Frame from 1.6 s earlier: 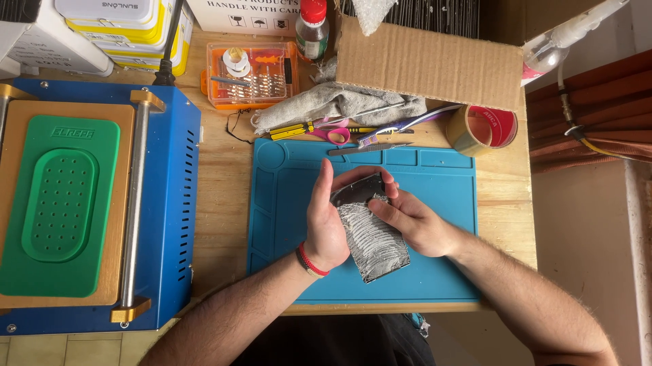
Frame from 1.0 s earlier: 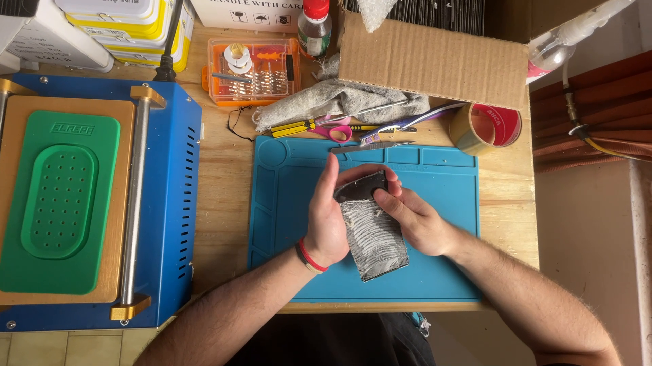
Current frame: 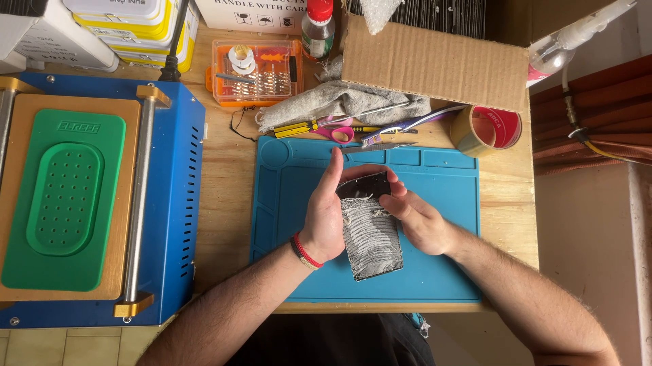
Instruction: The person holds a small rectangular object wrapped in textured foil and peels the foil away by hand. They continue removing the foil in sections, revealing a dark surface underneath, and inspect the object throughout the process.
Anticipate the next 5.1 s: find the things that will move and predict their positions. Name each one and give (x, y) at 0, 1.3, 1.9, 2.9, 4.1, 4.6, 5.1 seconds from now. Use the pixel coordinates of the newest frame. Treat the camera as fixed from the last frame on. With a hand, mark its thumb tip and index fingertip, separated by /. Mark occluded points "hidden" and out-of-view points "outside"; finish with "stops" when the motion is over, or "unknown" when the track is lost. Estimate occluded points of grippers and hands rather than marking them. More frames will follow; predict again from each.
left hand: (337, 149)/(392, 173) (346, 148)/(392, 176) (343, 157)/(390, 171) (344, 150)/(395, 179) (351, 147)/(399, 177) (342, 147)/(395, 182) (341, 145)/(393, 182)
right hand: (389, 200)/(378, 208) (382, 206)/(356, 207) (385, 200)/(367, 218) (377, 208)/(379, 228) (368, 228)/(359, 219) (382, 213)/(367, 209) (381, 205)/(374, 223)

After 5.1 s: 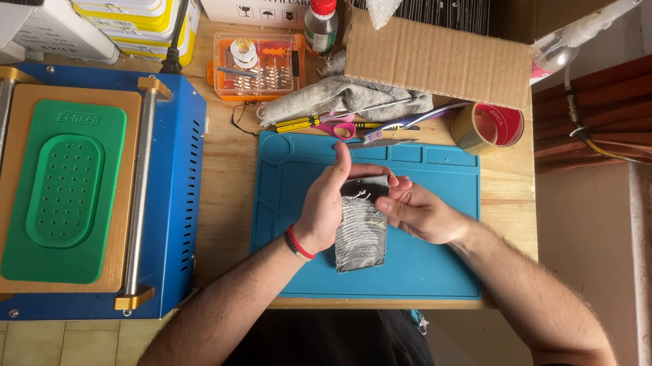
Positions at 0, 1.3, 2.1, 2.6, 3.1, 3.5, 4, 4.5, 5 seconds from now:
dark rectangular phone screen with textured silvery film: (363, 223) (364, 223) (369, 222) (372, 221) (374, 222) (375, 222) (377, 221) (381, 224) (419, 187)
left hand: (343, 141)/(395, 180) (341, 143)/(400, 177) (334, 147)/(402, 176) (337, 148)/(407, 178) (335, 149)/(408, 178) (333, 148)/(407, 175) (343, 147)/(410, 168) (350, 150)/(417, 173) (421, 223)/(405, 143)
right hand: (382, 203)/(374, 221) (371, 215)/(367, 214) (361, 220)/(356, 207) (357, 227)/(352, 186) (358, 212)/(353, 181) (366, 208)/(360, 182) (367, 212)/(359, 195) (359, 230)/(357, 188) (414, 159)/(419, 162)

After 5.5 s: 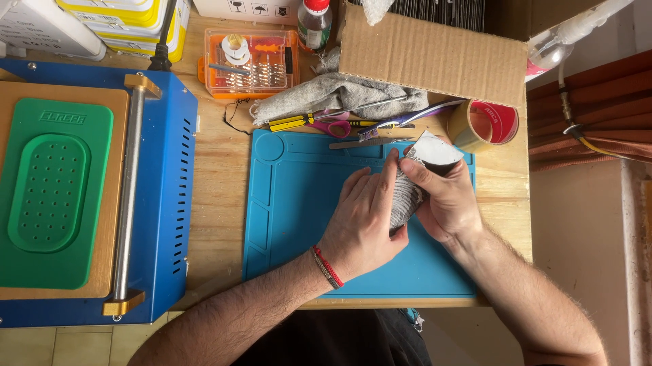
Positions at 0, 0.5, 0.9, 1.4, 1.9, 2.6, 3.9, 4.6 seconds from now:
dark rectangular phone screen with textured silvery film: (415, 183) (419, 180) (416, 180) (415, 179) (415, 179) (414, 179) (415, 179) (405, 174)
left hand: (397, 221)/(396, 152) (397, 218)/(400, 154) (396, 215)/(394, 151) (402, 220)/(394, 148) (400, 221)/(394, 146) (404, 224)/(396, 146) (406, 222)/(396, 146) (395, 209)/(377, 140)
right hand: (403, 156)/(416, 150) (409, 166)/(435, 140) (403, 165)/(430, 137) (405, 157)/(428, 126) (405, 160)/(416, 131) (405, 162)/(410, 130) (421, 149)/(424, 139) (389, 174)/(394, 147)

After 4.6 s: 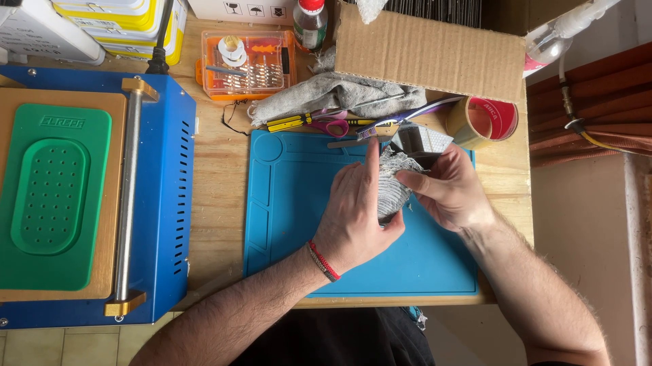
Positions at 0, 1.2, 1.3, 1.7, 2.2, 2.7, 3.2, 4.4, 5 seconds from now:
dark rectangular phone screen with textured silvery film: (403, 173) (402, 171) (402, 170) (407, 176) (400, 169) (362, 208) (359, 213) (357, 220) (359, 219)
left hand: (395, 209)/(375, 140) (394, 212)/(374, 141) (393, 210)/(371, 140) (396, 214)/(381, 141) (402, 209)/(367, 130) (321, 153)/(399, 146) (327, 148)/(386, 170) (341, 142)/(389, 165) (357, 156)/(397, 173)
right hand: (388, 173)/(392, 147) (402, 160)/(396, 145) (388, 175)/(386, 149) (402, 170)/(398, 146) (394, 173)/(389, 156) (364, 204)/(355, 205) (363, 207)/(348, 212) (381, 194)/(363, 207) (385, 211)/(374, 217)

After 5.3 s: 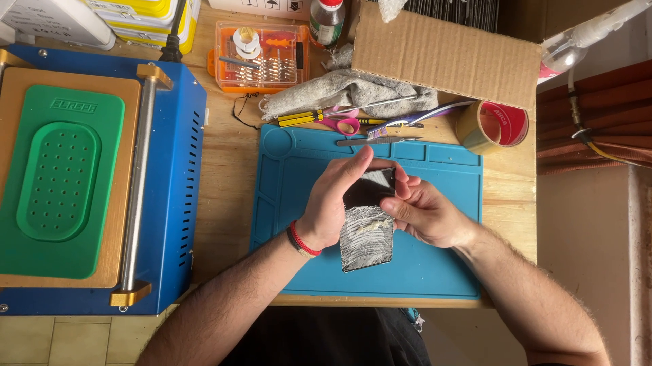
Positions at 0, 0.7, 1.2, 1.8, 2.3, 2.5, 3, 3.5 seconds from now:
dark rectangular phone screen with textured silvery film: (368, 219) (367, 222) (360, 198) (369, 203) (375, 207) stops
left hand: (371, 146)/(411, 175) (382, 156)/(418, 176) (314, 146)/(383, 136) (325, 170)/(328, 141) (329, 174)/(330, 144) (311, 155)/(362, 141) (317, 157)/(382, 162) (334, 173)/(337, 148)
right hand: (390, 206)/(388, 219) (392, 229)/(387, 229) (380, 201)/(362, 206) (401, 189)/(384, 200) (407, 190)/(391, 191) (399, 206)/(383, 213) (396, 211)/(367, 199) (401, 188)/(399, 201)

